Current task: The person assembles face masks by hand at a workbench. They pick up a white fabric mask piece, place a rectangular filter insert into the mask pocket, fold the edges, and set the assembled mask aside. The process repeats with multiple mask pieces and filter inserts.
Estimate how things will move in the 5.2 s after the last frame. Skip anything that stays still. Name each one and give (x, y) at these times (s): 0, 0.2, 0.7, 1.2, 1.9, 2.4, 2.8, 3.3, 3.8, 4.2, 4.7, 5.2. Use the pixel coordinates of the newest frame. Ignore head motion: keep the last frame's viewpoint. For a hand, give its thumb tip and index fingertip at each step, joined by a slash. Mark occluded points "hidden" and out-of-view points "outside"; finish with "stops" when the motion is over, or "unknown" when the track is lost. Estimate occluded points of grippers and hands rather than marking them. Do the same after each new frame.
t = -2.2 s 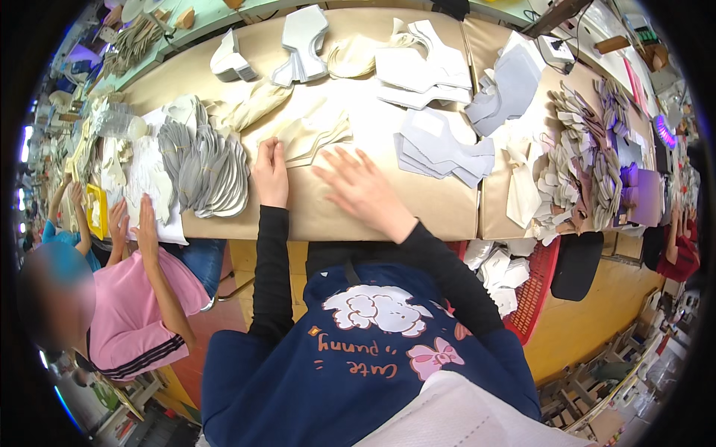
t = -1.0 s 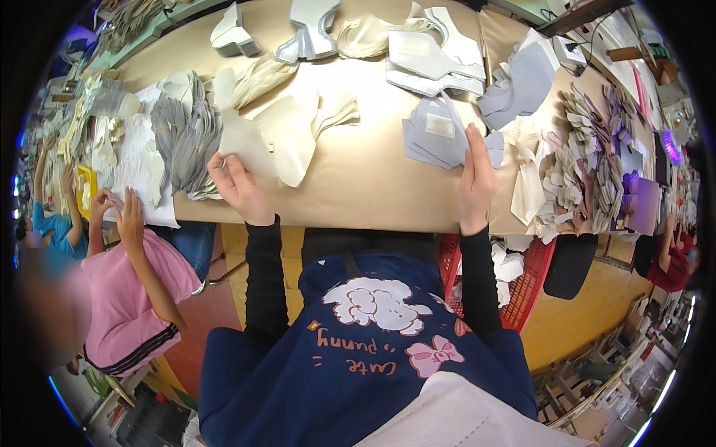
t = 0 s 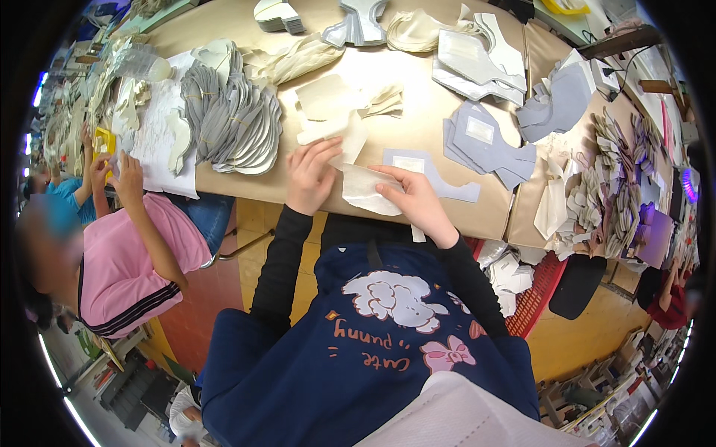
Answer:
cream translucent fabric piece: (369, 191) (370, 205) (441, 215) (413, 195) (411, 186) (406, 181) (406, 179) (407, 178) (412, 177) (421, 175) (419, 177) (417, 170)
cream translucent fabric piece: (341, 135) (341, 121) (328, 124) stops
grey panel with rectangular patch: (423, 171) (423, 171) (417, 175) (411, 161) (411, 161) (411, 161) (411, 161) (413, 182) (414, 203) (424, 204) (425, 201) (427, 192)
left hand: (325, 165)/(338, 151) (310, 147)/(319, 136) (369, 177)/(375, 166) (383, 184)/(386, 178) (379, 177)/(384, 164) (369, 169)/(374, 161) (377, 176)/(380, 163) (384, 180)/(388, 163) (379, 180)/(385, 162) (416, 201)/(424, 185) (412, 202)/(431, 187) (414, 204)/(439, 194)
right hand: (378, 187)/(370, 170) (379, 198)/(370, 182) (453, 204)/(447, 197) (419, 182)/(420, 166) (413, 188)/(408, 171) (409, 182)/(406, 166) (409, 182)/(406, 166) (418, 187)/(413, 174) (441, 192)/(439, 187) (450, 195)/(451, 180) (469, 197)/(470, 184) (472, 195)/(477, 181)

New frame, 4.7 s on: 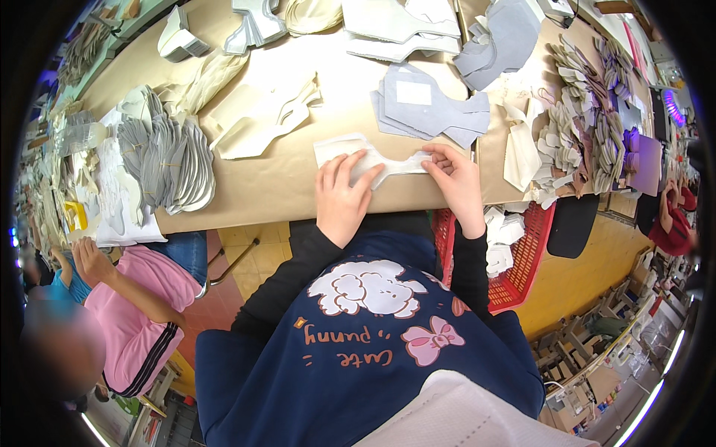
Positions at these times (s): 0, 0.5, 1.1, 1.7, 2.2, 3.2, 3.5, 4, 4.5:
cream translucent fabric piece: (365, 159) (360, 152) (347, 159) (344, 160) (347, 158) (352, 160) (367, 156) (358, 159) (441, 137)
left hand: (364, 186)/(379, 166) (366, 187)/(389, 170) (415, 161)/(414, 155) (417, 155)/(409, 155) (400, 187)/(405, 169) (326, 181)/(318, 146) (266, 171)/(258, 144) (232, 153)/(216, 133) (270, 148)/(263, 134)
right hand: (424, 165)/(423, 150) (428, 162)/(430, 145) (430, 190)/(430, 166) (429, 189)/(430, 168) (415, 193)/(418, 160) (355, 193)/(357, 138) (326, 195)/(319, 147) (357, 211)/(350, 163) (437, 175)/(430, 163)

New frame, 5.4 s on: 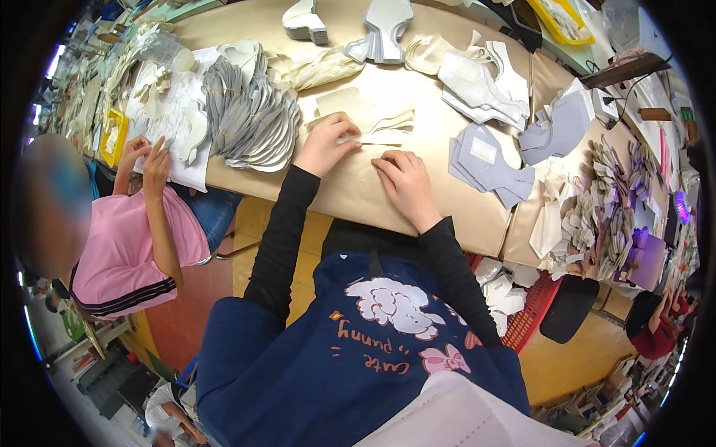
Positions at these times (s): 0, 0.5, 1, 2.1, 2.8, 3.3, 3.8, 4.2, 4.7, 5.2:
cream translucent fabric piece: (351, 132) (309, 121) (374, 167) (427, 222) (467, 219) (431, 203) stops
grey panel with rectangular patch: (490, 160) (490, 160) (492, 161) (441, 194) (434, 203) (427, 180) (487, 224) stops
left hand: (358, 144)/(357, 134) (293, 118)/(294, 116) (379, 193)/(378, 186) (407, 215)/(418, 190) (410, 213)/(422, 184) (401, 202)/(406, 181) (401, 200)/(402, 183) (404, 204)/(412, 184) stops
right hand: (382, 172)/(378, 163) (359, 173)/(358, 148) (453, 168)/(463, 147) (441, 226)/(452, 194) (474, 219)/(473, 204) (437, 208)/(435, 193) (435, 204)/(432, 191) (434, 206)/(433, 192) (444, 210)/(442, 200) (453, 209)/(452, 203)

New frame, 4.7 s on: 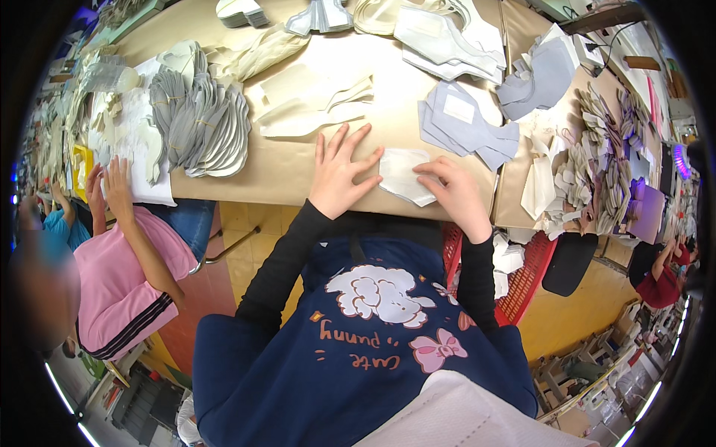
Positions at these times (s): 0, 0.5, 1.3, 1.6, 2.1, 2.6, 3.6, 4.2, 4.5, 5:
cream translucent fabric piece: (406, 175) (408, 176) (413, 179) (405, 165) (406, 168) (408, 167) (407, 166) (399, 170) (394, 168) (392, 167)
grey panel with rectangular patch: (420, 203) (420, 203) (432, 201) (453, 194) hidden hidden hidden hidden hidden hidden
left hand: (377, 178)/(382, 153) (378, 175)/(384, 151) (409, 200)/(434, 184) (409, 202)/(439, 189) (415, 203)/(446, 192) (411, 204)/(438, 196) (416, 201)/(449, 190) (455, 190)/(464, 180) (457, 185)/(458, 181) (456, 182)/(453, 179)
right hand: (422, 180)/(419, 169) (433, 177)/(431, 170) (458, 194)/(458, 183) (458, 188)/(460, 174) (471, 192)/(477, 175) (470, 190)/(474, 178) (468, 192)/(473, 176) (475, 205)/(477, 203) (466, 198)/(468, 203) (461, 198)/(468, 199)

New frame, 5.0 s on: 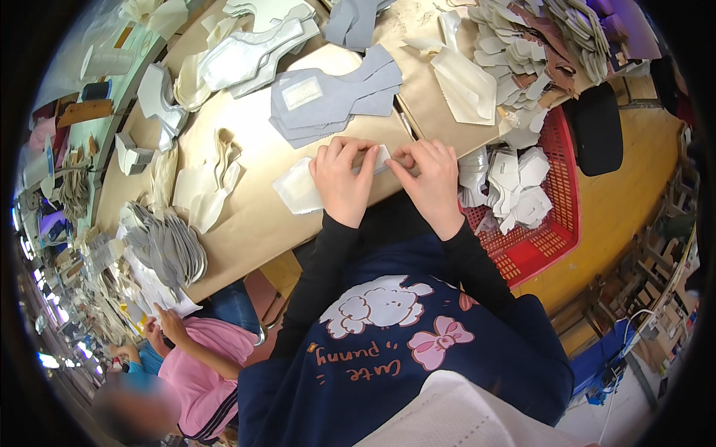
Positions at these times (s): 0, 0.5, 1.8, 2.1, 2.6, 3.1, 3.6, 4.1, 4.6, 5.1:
cream translucent fabric piece: (307, 184) (313, 181) (350, 208) (299, 22) (242, 55) stops
cream translucent fabric piece: (209, 207) (209, 207) (209, 207) (209, 207) (209, 207) (209, 208) (343, 202) (363, 191) (333, 215) (313, 198)
grey panel with rectangular patch: (324, 95) (324, 95) (324, 95) (324, 95) (321, 93) (329, 182) (319, 188) (319, 193) (294, 187) (294, 187)
left hand: (376, 151)/(371, 150) (377, 176)/(368, 146) (243, 198)/(235, 183) (238, 194)/(224, 180) (282, 185)/(274, 170) (228, 205)/(222, 201) (364, 233)/(356, 220) (316, 205)/(305, 181) (325, 213)/(315, 188) (306, 208)/(299, 199)
right hand: (391, 162)/(399, 158) (388, 185)/(390, 146) (369, 214)/(341, 204) (305, 71)/(271, 44) (326, 109)/(317, 84) (346, 204)/(328, 188) (353, 182)/(337, 173) (359, 183)/(354, 164) (363, 211)/(349, 197) (327, 193)/(315, 175)

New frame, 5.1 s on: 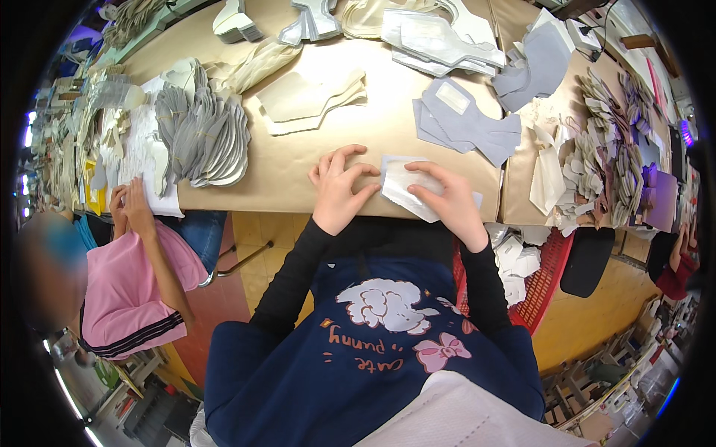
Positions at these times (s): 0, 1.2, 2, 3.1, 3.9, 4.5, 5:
cream translucent fabric piece: (408, 186) (406, 185) (414, 184) (418, 183) (409, 181) (426, 190) (413, 185)
grey panel with rectangular patch: (403, 160) (403, 160) (403, 160) (438, 203) (415, 204) (433, 213) (420, 209)
left hand: (374, 188)/(375, 177) (381, 186)/(384, 168) (383, 188)/(386, 168) (410, 207)/(431, 197) (454, 204)/(469, 194) (411, 191)/(420, 166) (375, 167)/(376, 138)
right hand: (413, 189)/(410, 168) (407, 187)/(405, 166) (446, 195)/(445, 186) (469, 205)/(473, 190) (479, 219)/(486, 203) (439, 225)/(456, 188) (411, 212)/(436, 168)

